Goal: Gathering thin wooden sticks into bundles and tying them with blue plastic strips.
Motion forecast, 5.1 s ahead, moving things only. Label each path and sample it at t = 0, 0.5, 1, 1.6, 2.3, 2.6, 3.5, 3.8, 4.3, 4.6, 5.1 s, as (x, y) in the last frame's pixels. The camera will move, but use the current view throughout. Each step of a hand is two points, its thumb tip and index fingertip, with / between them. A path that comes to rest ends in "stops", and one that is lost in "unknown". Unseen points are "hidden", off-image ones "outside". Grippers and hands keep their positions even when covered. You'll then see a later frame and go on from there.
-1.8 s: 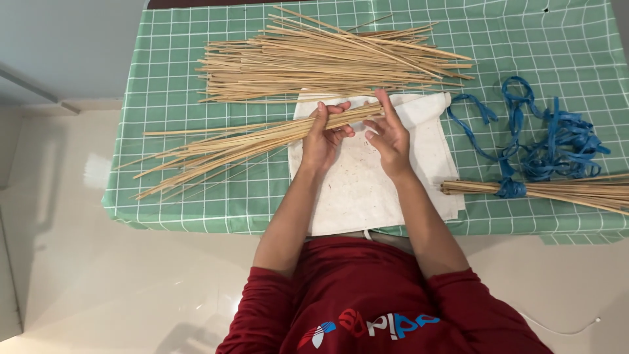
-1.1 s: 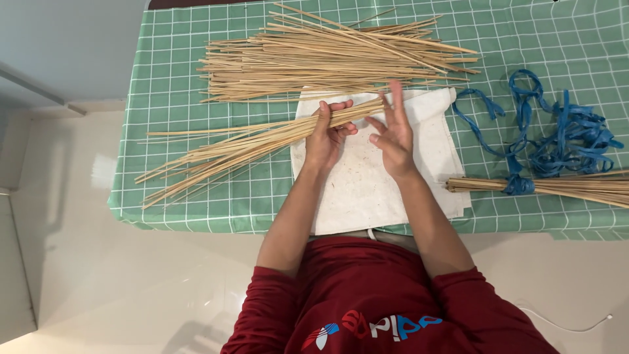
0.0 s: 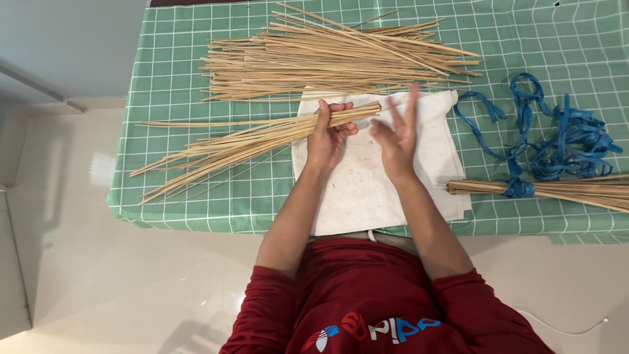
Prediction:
untied bundle of thin wooden sticks: (270, 136) (271, 138) (265, 124) (255, 126) (261, 111) (255, 123) (271, 136) (266, 132) (266, 124) stops
single thin wooden stick: (368, 36) (368, 36) (368, 36) (357, 35) (331, 24) (269, 50) (274, 112) hidden hidden hidden hidden
left hand: (322, 102)/(344, 107) (330, 106)/(350, 101) (333, 108)/(358, 113) (332, 103)/(350, 117) (322, 98)/(342, 121) (333, 102)/(341, 115) (320, 100)/(342, 116) (329, 101)/(348, 121) (336, 103)/(350, 125) (347, 110)/(357, 127) (356, 112)/(355, 132)
right hand: (374, 128)/(417, 90) (368, 146)/(383, 93) (397, 69)/(397, 61) (401, 67)/(402, 64) (405, 45)/(395, 40) (377, 102)/(368, 96) (399, 102)/(394, 80) (374, 109)/(380, 85) (371, 108)/(368, 118) (378, 110)/(377, 126) (376, 112)/(370, 128)

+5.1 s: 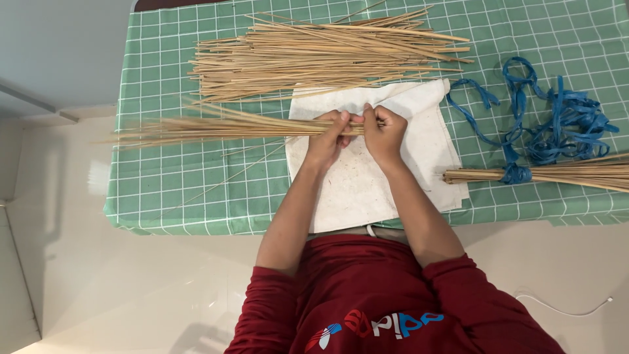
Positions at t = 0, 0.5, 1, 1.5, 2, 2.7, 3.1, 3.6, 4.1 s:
single thin wooden stick: hidden hidden hidden hidden hidden (323, 80) (294, 114) hidden hidden
left hand: (347, 109)/(348, 130) (321, 103)/(339, 130) (328, 102)/(337, 129) (325, 98)/(337, 127) (327, 98)/(336, 126) (321, 99)/(343, 102) (332, 102)/(348, 103) (323, 102)/(346, 111) (325, 103)/(346, 110)
right hand: (368, 108)/(363, 124) (360, 110)/(361, 135) (357, 108)/(361, 137) (407, 60)/(406, 53) (397, 61)/(394, 62) (406, 83)/(408, 73) (373, 106)/(370, 101) (368, 108)/(367, 105) (377, 99)/(370, 103)

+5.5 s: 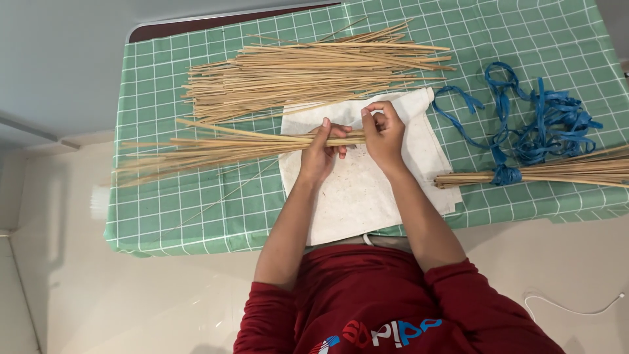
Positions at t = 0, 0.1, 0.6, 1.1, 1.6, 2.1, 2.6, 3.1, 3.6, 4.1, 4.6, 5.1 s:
untied bundle of thin wooden sticks: (251, 147) (250, 146) (253, 147) (255, 145) (257, 145) (250, 159) stops
single thin wooden stick: hidden hidden hidden hidden hidden hidden hidden (300, 107) (293, 82) (268, 104) (270, 124) (262, 135)
single thin wooden stick: hidden hidden hidden hidden hidden hidden hidden hidden (353, 103) (330, 111) (381, 113) (381, 113)
left hand: (327, 120)/(346, 133) (326, 118)/(347, 129) (339, 121)/(354, 130) (318, 117)/(352, 128) (333, 129)/(354, 129) (321, 128)/(341, 125) (318, 127)/(338, 123) (319, 127)/(338, 123) (320, 127)/(339, 123) (318, 125)/(336, 120) (321, 125)/(313, 100) (328, 123)/(327, 107)
right hand: (366, 111)/(367, 112) (366, 110)/(364, 117) (375, 104)/(362, 125) (369, 113)/(373, 141) (370, 113)/(375, 141) (400, 98)/(384, 96) (375, 94)/(378, 76) (374, 90)/(372, 87) (387, 77)/(384, 78) (352, 108)/(351, 104) (353, 106)/(349, 107) (349, 111)/(345, 111)

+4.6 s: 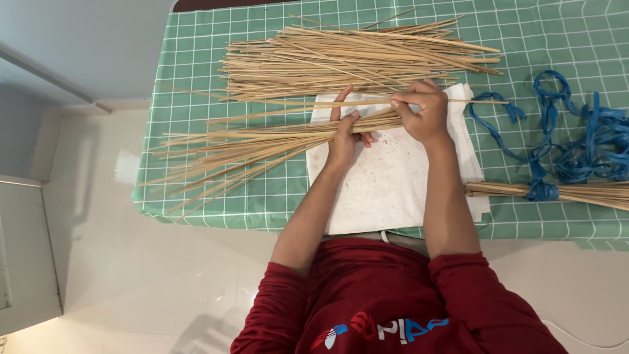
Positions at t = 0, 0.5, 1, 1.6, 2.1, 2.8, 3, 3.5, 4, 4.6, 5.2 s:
untied bundle of thin wooden sticks: (280, 141) (279, 140) (278, 135) (279, 133) (282, 130) (282, 132) (282, 131) (283, 131) (283, 134) (276, 131) (250, 123)
single thin wooden stick: (305, 107) (295, 117) (283, 115) (286, 119) hidden hidden hidden (283, 106) hidden hidden hidden
left hand: (356, 114)/(351, 87) (364, 113)/(364, 96) (354, 104)/(372, 110) (347, 103)/(362, 102) (351, 104)/(361, 97) (356, 105)/(366, 100) (352, 105)/(363, 100) (354, 104)/(365, 109) (351, 105)/(362, 119) (340, 100)/(350, 125) (258, 99)/(283, 115)
right hand: (392, 98)/(389, 99) (387, 103)/(383, 102) (381, 107)/(378, 104) (439, 69)/(408, 67) (429, 77)/(387, 74) (379, 108)/(380, 104) (384, 108)/(385, 104) (391, 86)/(374, 100) (370, 105)/(383, 122) (369, 108)/(379, 122) (373, 101)/(381, 121)

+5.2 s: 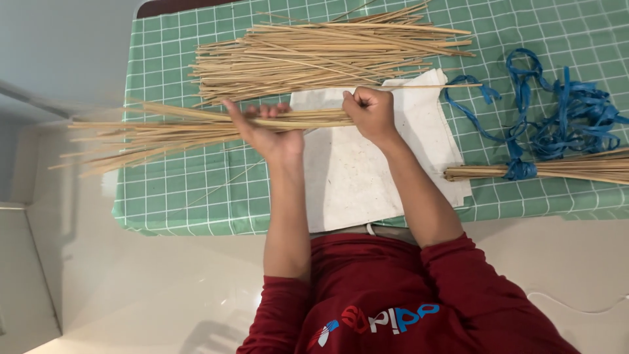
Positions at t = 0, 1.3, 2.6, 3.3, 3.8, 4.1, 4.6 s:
untied bundle of thin wooden sticks: (221, 128) (201, 121) (191, 119) (215, 125) (212, 109) (214, 108) (200, 135)
left hand: (224, 103)/(253, 117) (267, 98)/(287, 131) (228, 95)/(242, 131) (260, 96)/(273, 133) (263, 109)/(260, 84) (286, 97)/(293, 124) (237, 108)/(247, 143)
right hand: (346, 94)/(357, 114) (345, 117)/(347, 131) (338, 137)/(351, 145) (326, 136)/(341, 130) (339, 121)/(335, 119) (328, 121)/(335, 131) (339, 119)/(352, 117)

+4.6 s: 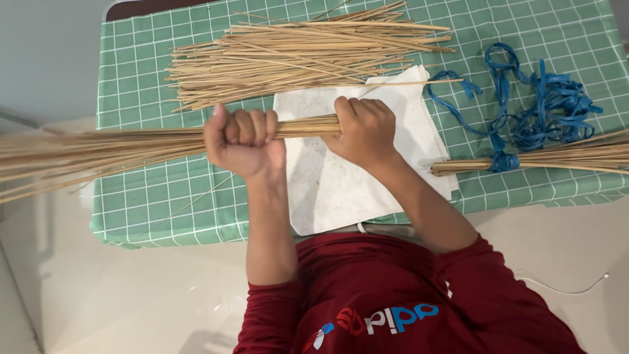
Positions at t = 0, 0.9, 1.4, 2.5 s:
untied bundle of thin wooden sticks: (182, 143) (206, 134) (234, 128) (237, 125)
blue plastic strip: (445, 104) (445, 104) (445, 104) (442, 118)
left hand: (220, 113)/(233, 149) (340, 109)/(336, 97) (343, 114)/(345, 112) (337, 119)/(339, 118)
right hand: (327, 120)/(340, 117) (348, 100)/(350, 110) (350, 119)/(358, 123) (463, 131)/(462, 127)

